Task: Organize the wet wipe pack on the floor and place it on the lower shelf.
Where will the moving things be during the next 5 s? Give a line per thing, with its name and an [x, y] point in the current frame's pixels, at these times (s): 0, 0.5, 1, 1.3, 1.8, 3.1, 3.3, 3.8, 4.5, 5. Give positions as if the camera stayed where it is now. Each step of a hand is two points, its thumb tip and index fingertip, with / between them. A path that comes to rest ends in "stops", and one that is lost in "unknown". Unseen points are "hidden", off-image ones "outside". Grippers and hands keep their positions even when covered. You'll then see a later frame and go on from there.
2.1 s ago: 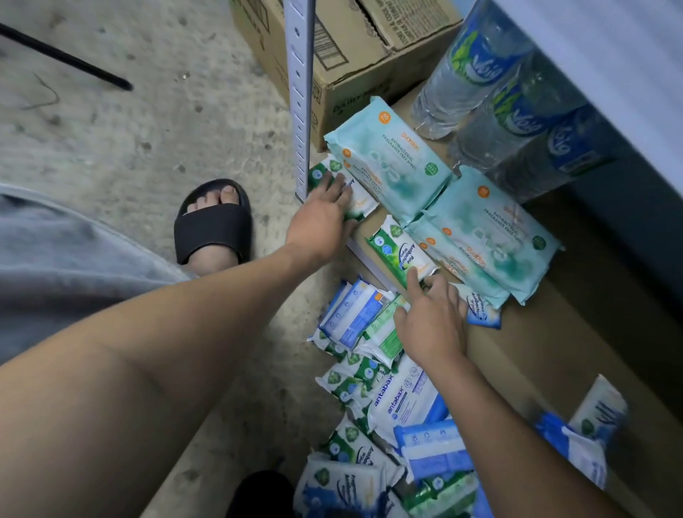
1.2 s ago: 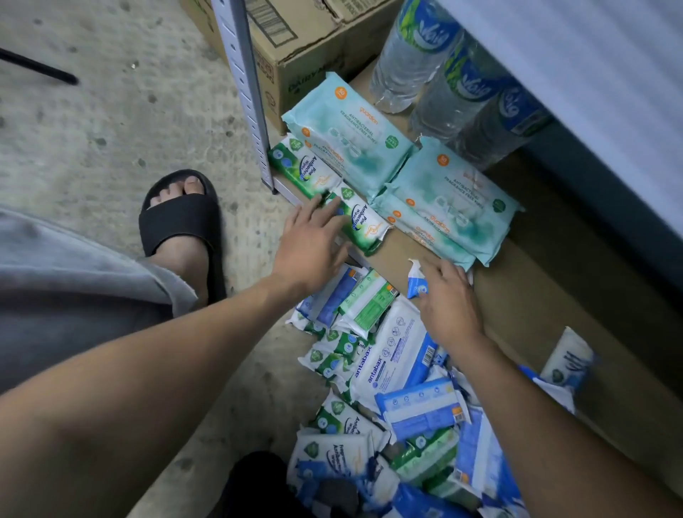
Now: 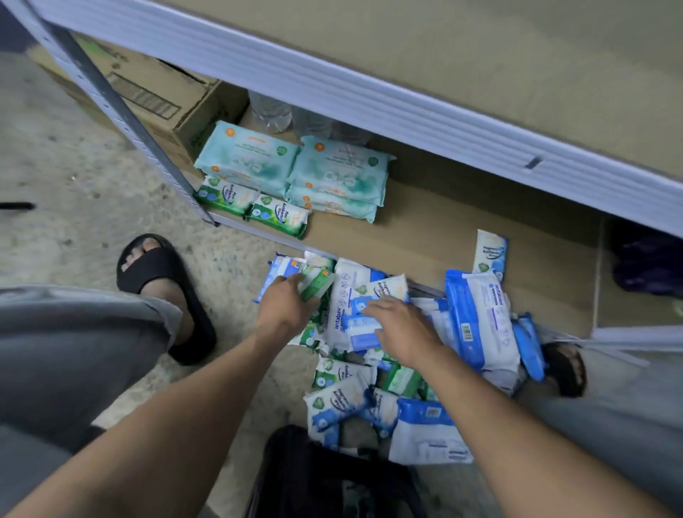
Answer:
small green wipe pack: [314, 283] [330, 326] [352, 312] [365, 320] [356, 313] [324, 356] [331, 356] [330, 355] [310, 356] [284, 304]
small green wipe pack: [402, 380] [411, 365] [407, 364] [405, 366] [393, 368] [363, 348] [373, 343] [397, 352] [412, 352] [382, 310]
small blue wipe pack: [363, 324] [383, 327] stops
left hand: [317, 296]/[301, 274] [341, 341]/[317, 320] [361, 328]/[337, 307] [371, 334]/[353, 311] [352, 333]/[347, 341] [329, 373]/[335, 355] [336, 375]/[340, 355] [346, 398]/[330, 350] [305, 340]/[285, 328] [271, 298]/[266, 297]
right hand: [383, 324]/[362, 306] [403, 386]/[412, 371] [407, 385]/[423, 375] [401, 382]/[414, 380] [391, 374]/[396, 383] [370, 388]/[367, 374] [371, 384]/[388, 355] [385, 377]/[407, 337] [418, 358]/[451, 344] [395, 314]/[416, 309]

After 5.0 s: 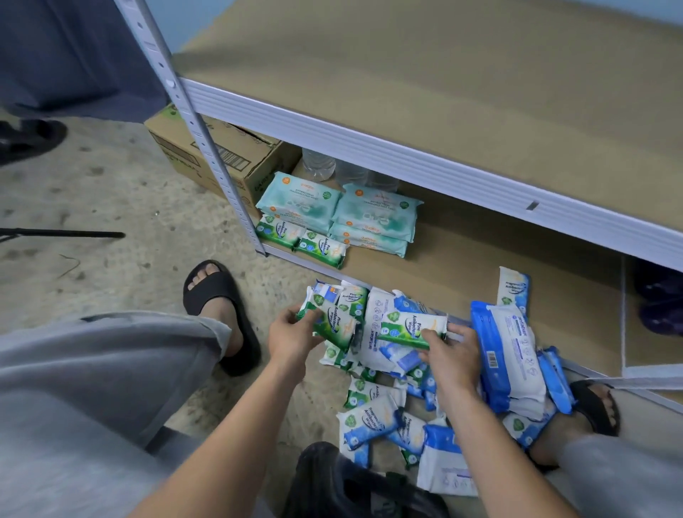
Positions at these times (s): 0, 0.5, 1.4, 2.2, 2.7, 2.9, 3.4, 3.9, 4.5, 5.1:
small green wipe pack: [329, 318] [309, 255] [298, 237] [280, 229] stops
small green wipe pack: [413, 328] [384, 266] [366, 263] stops
small green wipe pack: hidden hidden hidden hidden hidden hidden hidden [352, 299] [353, 304] [350, 317]
small green wipe pack: hidden hidden hidden hidden hidden hidden hidden hidden [424, 382] [451, 379]
left hand: [318, 313]/[314, 313] [297, 249]/[288, 247] [312, 250]/[301, 230] [295, 242]/[281, 223] [294, 243]/[281, 222] [294, 244]/[281, 223] [304, 261]/[297, 242] [352, 305]/[343, 307] [355, 317]/[338, 309] [344, 332]/[339, 334]
right hand: [424, 332]/[443, 328] [391, 275]/[405, 268] [372, 283]/[383, 268] [404, 216]/[406, 231] [388, 225]/[395, 236] [387, 227]/[395, 238] [393, 254]/[406, 254] [439, 338]/[440, 334] [412, 367]/[422, 371] [449, 391]/[452, 396]

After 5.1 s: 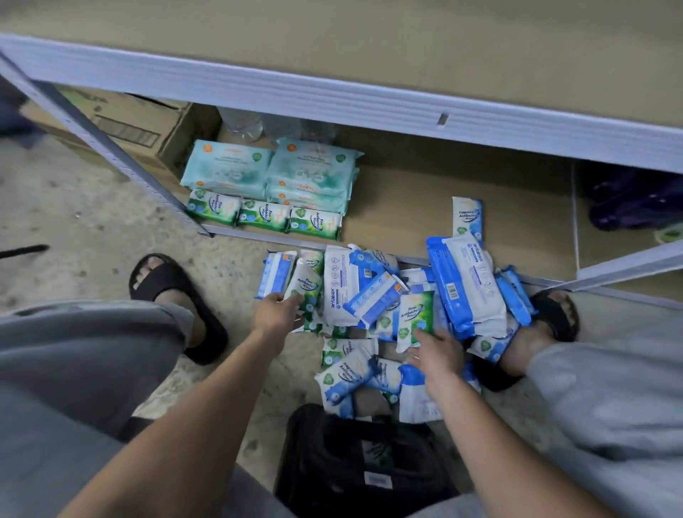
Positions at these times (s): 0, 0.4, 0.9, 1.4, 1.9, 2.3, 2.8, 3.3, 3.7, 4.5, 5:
small green wipe pack: [304, 282] [313, 306] [304, 321] [311, 328] [290, 317] [265, 289] [261, 217] [262, 208] stops
small green wipe pack: [414, 320] [410, 322] [361, 324] [362, 338] [375, 332] [356, 294] [324, 219] [314, 218] stops
small blue wipe pack: [277, 273] [277, 273] [277, 273] [277, 273] [277, 273] [277, 273] [277, 273] [277, 273] [277, 273] [263, 270] [344, 273]
small blue wipe pack: [375, 298] [375, 298] [375, 298] [375, 298] [375, 298] [375, 298] [375, 298] [375, 298] [375, 298] [364, 311] [382, 303]
left hand: [300, 298]/[296, 301] [305, 317]/[301, 316] [292, 330]/[298, 320] [302, 327]/[310, 317] [275, 318]/[267, 313] [249, 287]/[235, 291] [243, 223]/[234, 222] [257, 233]/[260, 216] [260, 245]/[259, 219] [272, 280]/[249, 270] [353, 287]/[332, 266]
right hand: [414, 332]/[417, 336] [401, 348]/[422, 321] [358, 370]/[390, 286] [364, 332]/[395, 311] [388, 328]/[399, 314] [364, 292]/[381, 288] [336, 228]/[339, 228] [328, 233]/[336, 225] [326, 242]/[331, 230] [349, 296]/[351, 264] [408, 309]/[413, 288]

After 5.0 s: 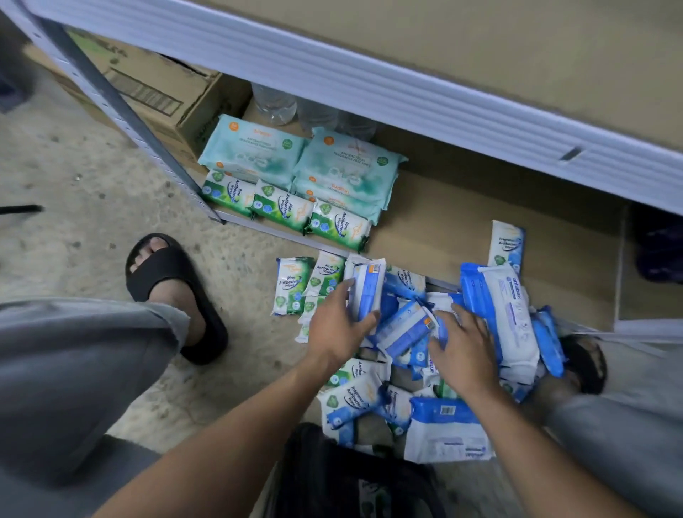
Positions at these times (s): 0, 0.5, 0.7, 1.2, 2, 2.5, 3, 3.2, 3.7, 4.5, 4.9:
small blue wipe pack: [367, 289] [377, 306] [377, 306] [377, 306] [377, 306] [377, 306] [392, 321] [413, 332] hidden hidden hidden
small blue wipe pack: hidden hidden hidden [281, 275] [288, 273] [264, 285] [362, 303] [393, 331] [385, 305] stops
left hand: [380, 311]/[357, 281] [317, 298]/[307, 286] [290, 294]/[275, 288] [269, 284]/[271, 284] [287, 282]/[288, 287] [252, 283]/[254, 287] [348, 295]/[347, 305] [379, 327]/[384, 320] [305, 317]/[303, 308] [292, 291]/[282, 285] [280, 296]/[275, 291]
right hand: [434, 342]/[441, 318] [406, 333]/[405, 308] [389, 324]/[390, 301] [363, 313]/[367, 292] [365, 319]/[368, 301] [365, 318]/[368, 299] [411, 320]/[412, 303] [433, 333]/[434, 317] [377, 317]/[381, 294] [313, 278]/[324, 274] [301, 286]/[313, 273]

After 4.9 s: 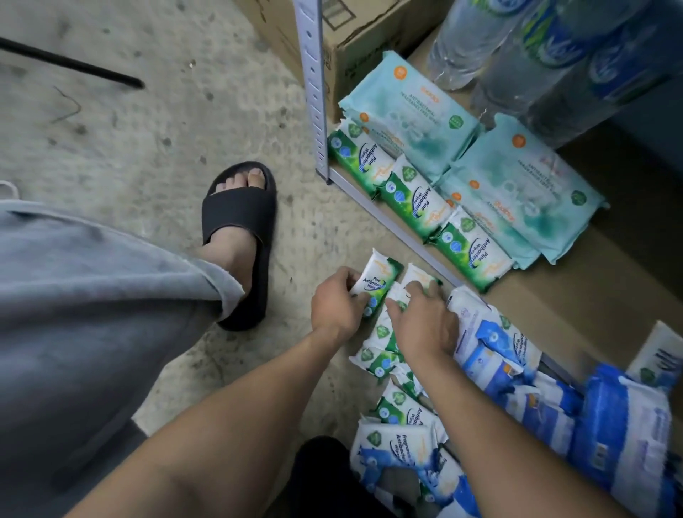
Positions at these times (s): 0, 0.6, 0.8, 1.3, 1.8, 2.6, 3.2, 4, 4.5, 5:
small green wipe pack: [376, 281] [322, 226] [325, 226] [328, 208] [329, 211] [323, 215] stops
small green wipe pack: [414, 283] [360, 248] [362, 248] [350, 234] stops
small green wipe pack: hidden [413, 307] [413, 307] [413, 307] [406, 312] [394, 319] [349, 315] [324, 318] stops
small green wipe pack: [374, 358] [374, 358] [374, 358] [374, 358] [374, 358] [374, 358] [374, 358] [385, 336] [367, 331] [360, 333]
left hand: [362, 297]/[359, 289] [303, 237]/[301, 217] [309, 245]/[305, 221] [316, 226]/[314, 202] [314, 226]/[315, 201] [397, 330]/[386, 317] [347, 331]/[340, 326] [305, 323]/[306, 316] [313, 326]/[311, 317] [316, 333]/[318, 316]
right hand: [392, 298]/[409, 287] [351, 266]/[361, 250] [354, 279]/[357, 247] [345, 263]/[347, 235] [358, 270]/[363, 237] [429, 361]/[434, 333] [406, 388]/[413, 353] [345, 373]/[361, 332] [361, 349]/[378, 315] [367, 341]/[379, 337]

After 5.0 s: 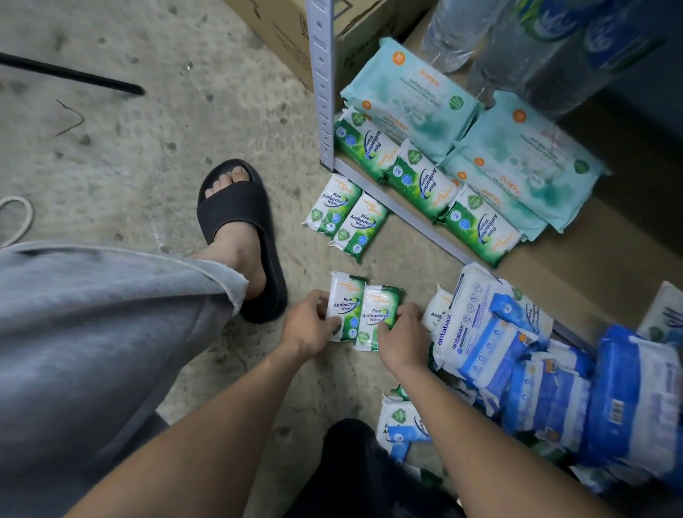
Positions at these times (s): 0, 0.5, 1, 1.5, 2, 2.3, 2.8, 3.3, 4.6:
small green wipe pack: [345, 307] [387, 274] [393, 247] [393, 242] [391, 241] stops
small green wipe pack: [377, 317] [423, 284] [421, 273] [414, 263] stops
small green wipe pack: [421, 385] [421, 385] [421, 385] [421, 385] [421, 385] [421, 385] [429, 388] [437, 391] [417, 378]
small green wipe pack: hidden hidden hidden hidden hidden hidden hidden [575, 485] [543, 463]
left hand: [334, 320]/[335, 303] [372, 282]/[376, 265] [369, 274]/[385, 242] [377, 264]/[386, 237] [372, 268]/[387, 244] [388, 299]/[399, 283] [475, 414]/[483, 385] [450, 440]/[448, 404] [437, 401]/[425, 382]
right hand: [385, 323]/[396, 319] [435, 293]/[448, 283] [420, 301]/[431, 273] [407, 288]/[422, 260] [409, 291]/[416, 262] [439, 319]/[438, 287] [537, 462]/[541, 428] outside/[578, 505] [527, 456]/[549, 458]

